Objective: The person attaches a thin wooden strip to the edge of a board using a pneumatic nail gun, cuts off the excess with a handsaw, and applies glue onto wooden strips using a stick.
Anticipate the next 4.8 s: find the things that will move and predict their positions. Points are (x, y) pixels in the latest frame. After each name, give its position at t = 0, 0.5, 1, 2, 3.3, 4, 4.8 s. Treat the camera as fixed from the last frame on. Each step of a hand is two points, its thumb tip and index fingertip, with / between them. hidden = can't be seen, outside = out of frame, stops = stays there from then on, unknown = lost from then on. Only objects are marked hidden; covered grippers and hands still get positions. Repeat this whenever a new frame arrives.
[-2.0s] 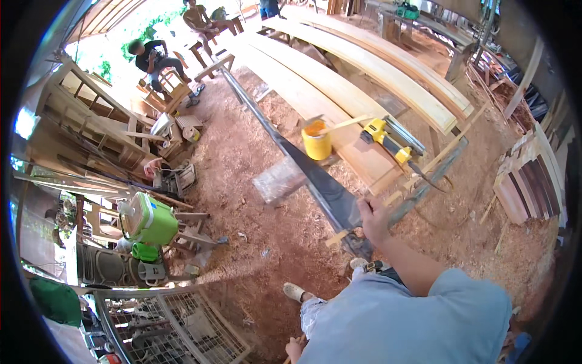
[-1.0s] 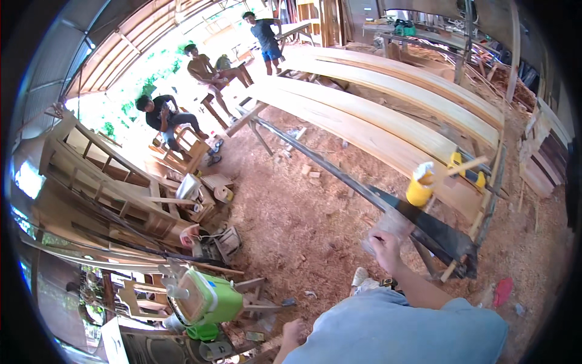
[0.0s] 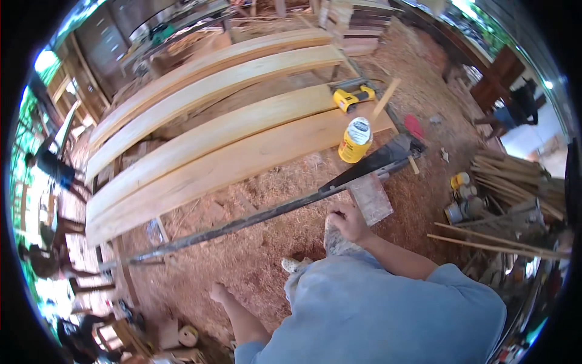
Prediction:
yellow glue can: (355, 143) (355, 143) (364, 142) (363, 136) (287, 101) stops
flat wooden glue stick: (385, 100) (385, 100) (393, 99) (397, 89) (304, 61) stops
yellow pneumatic nail gun: (353, 96) (353, 96) (353, 96) (353, 96) (358, 105) (326, 86) (297, 76)
long pinkish wooden board: (227, 167) (227, 167) (227, 167) (233, 171) (256, 157) stops
left hand: (219, 276)/(219, 276) (257, 208)/(253, 212) (269, 206)/(260, 213) (205, 189)/(213, 184) (229, 145)/(220, 153) (225, 152)/(216, 160) (226, 155)/(218, 165)
right hand: (335, 212)/(333, 211) (360, 164)/(374, 147) (354, 155)/(369, 137) (358, 157)/(374, 135) (369, 101)/(371, 106) (331, 79)/(333, 83) (313, 80)/(313, 83)

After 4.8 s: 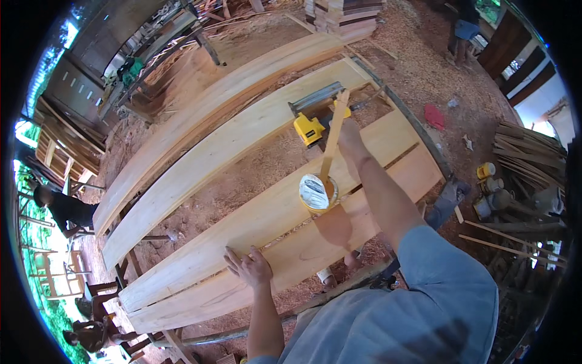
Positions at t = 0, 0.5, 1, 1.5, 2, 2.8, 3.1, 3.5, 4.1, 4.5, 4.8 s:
handsaw with dark blade: (441, 207) (441, 207) (434, 220) (432, 232) (448, 237) (480, 293) (466, 309) (465, 286) (508, 205) (503, 176) (502, 156)
yellow glue can: (318, 193) (318, 193) (315, 172) (318, 179) stops
flat wooden glue stick: (334, 136) (334, 136) (334, 120) stops
long pinkish wooden board: (291, 262) (291, 262) (291, 262) (277, 258) (275, 253) (295, 246) (311, 241) (351, 275) (371, 250) (393, 247) (418, 269)
left hand: (254, 244)/(248, 251) (285, 231)/(265, 222) (317, 187)/(300, 172) (234, 253)/(230, 253) (224, 267)/(214, 269) (226, 286)/(229, 276) (260, 282)/(248, 282) (362, 222)/(343, 225) (405, 170)/(390, 172) (414, 161)/(407, 167) (423, 185)/(418, 195)
right hand: (336, 120)/(336, 121) (397, 226)/(403, 218) (412, 237)/(423, 235) (387, 250)/(382, 253) (423, 250)/(423, 250) (485, 279)/(483, 283) (470, 296)/(469, 301) (478, 277)/(478, 281) (511, 207)/(510, 209) (505, 169)/(506, 172) (499, 152)/(501, 154)

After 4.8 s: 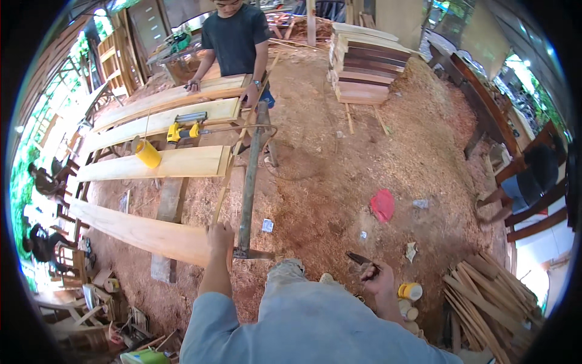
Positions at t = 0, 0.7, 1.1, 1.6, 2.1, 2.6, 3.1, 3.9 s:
handsaw with dark blade: (360, 260) (287, 103) (227, 75) (212, 79) (186, 98) (191, 108) stops
long pinkish wooden board: (141, 233) (136, 217) (133, 189) (145, 125) (145, 125) (145, 125) (133, 160) (137, 176)
left hand: (228, 218)/(225, 225) (233, 228)/(231, 235) (232, 233)/(232, 236) (271, 266)/(267, 272) (323, 268)/(330, 277) (270, 300)/(279, 305) (198, 281)/(205, 293) (222, 286)/(233, 288)
right hand: (378, 259)/(378, 262) (375, 153)/(368, 161) (279, 85)/(278, 94) (243, 86)/(242, 89) (209, 108)/(209, 112) (225, 119)/(226, 115) (260, 167)/(268, 170) (278, 197)/(277, 196)

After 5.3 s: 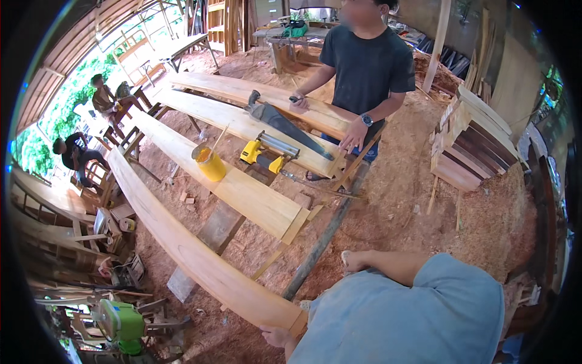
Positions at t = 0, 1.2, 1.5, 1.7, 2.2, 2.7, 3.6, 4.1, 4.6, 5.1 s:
long pinkish wooden board: (177, 241) (169, 271) (165, 255) stops
long thin wooden strip: (311, 215) (311, 215) (311, 215) (319, 205) (332, 196) (336, 210) (337, 231) (330, 239) (313, 254) (299, 271)
left hand: (259, 323)/(270, 328) (228, 340)/(236, 343) (243, 305)/(239, 306) (250, 277)/(241, 277) (247, 278)/(241, 285) (291, 272)/(281, 280) (282, 308)/(280, 310) (252, 361)/(246, 363) (296, 300)/(296, 300) (280, 297)/(278, 296)
right hand: (348, 270)/(350, 267) (346, 258)/(348, 257) (337, 254)/(338, 253) (341, 260)/(341, 258) (409, 245)/(408, 245) (375, 239)/(374, 241) (320, 253)/(324, 246) (321, 253)/(324, 246) (287, 275)/(291, 270) (279, 292)/(286, 284)

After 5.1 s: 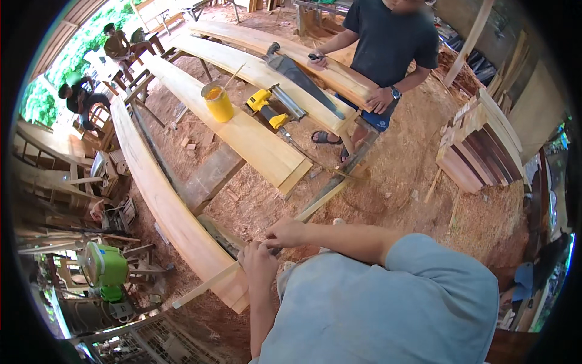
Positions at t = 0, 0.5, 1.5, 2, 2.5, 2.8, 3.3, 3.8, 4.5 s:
long thin wooden strip: (291, 223) (261, 255) (270, 225) (267, 205) (275, 193) stops
left hand: (267, 249)/(265, 247) (145, 325)/(135, 322) (191, 285)/(184, 289) (224, 264)/(216, 266) (233, 232)/(223, 229) (237, 179)/(224, 176) (270, 164)/(250, 172) (271, 160)/(252, 169) (219, 113)/(206, 107)
right hand: (267, 243)/(275, 237) (312, 219)/(315, 215) (269, 235)/(269, 231) (272, 195)/(268, 192) (304, 167)/(302, 165) (349, 138)/(352, 138) (370, 113)/(378, 114) (368, 115)/(373, 118) (352, 163)/(360, 152)

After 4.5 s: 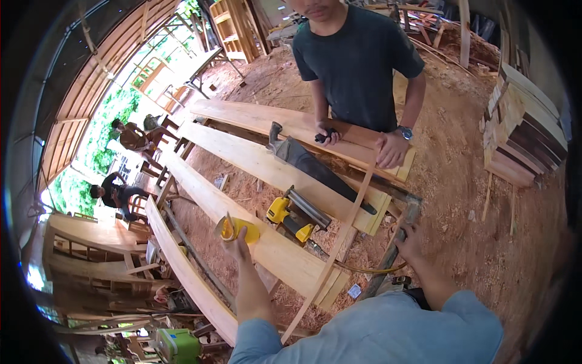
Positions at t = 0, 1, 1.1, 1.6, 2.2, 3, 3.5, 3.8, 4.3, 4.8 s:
yellow glue can: (237, 230) (231, 351) (231, 351) (232, 349) (232, 349) (232, 349) (232, 349) (232, 349) (234, 346) (240, 339)
flat wooden glue stick: (230, 221) (226, 359) (223, 360) (224, 360) (224, 360) (224, 360) (224, 360) (224, 360) (239, 341) (260, 358)
left hand: (245, 226)/(230, 222) (243, 337)/(226, 338) (241, 336)/(224, 338) (254, 357)/(247, 355) outside (270, 363)/outside (269, 358)/(266, 358) (271, 350)/(262, 347) (259, 341)/(244, 330) (264, 336)/(252, 324)
right hand: (397, 238)/(403, 222) (369, 308)/(370, 307) (368, 316)/(370, 314) (416, 324)/(415, 324) (414, 336)/(414, 335) outside (391, 354)/(393, 355) (333, 355)/(336, 350) (243, 338)/(243, 334) outside/(281, 363)

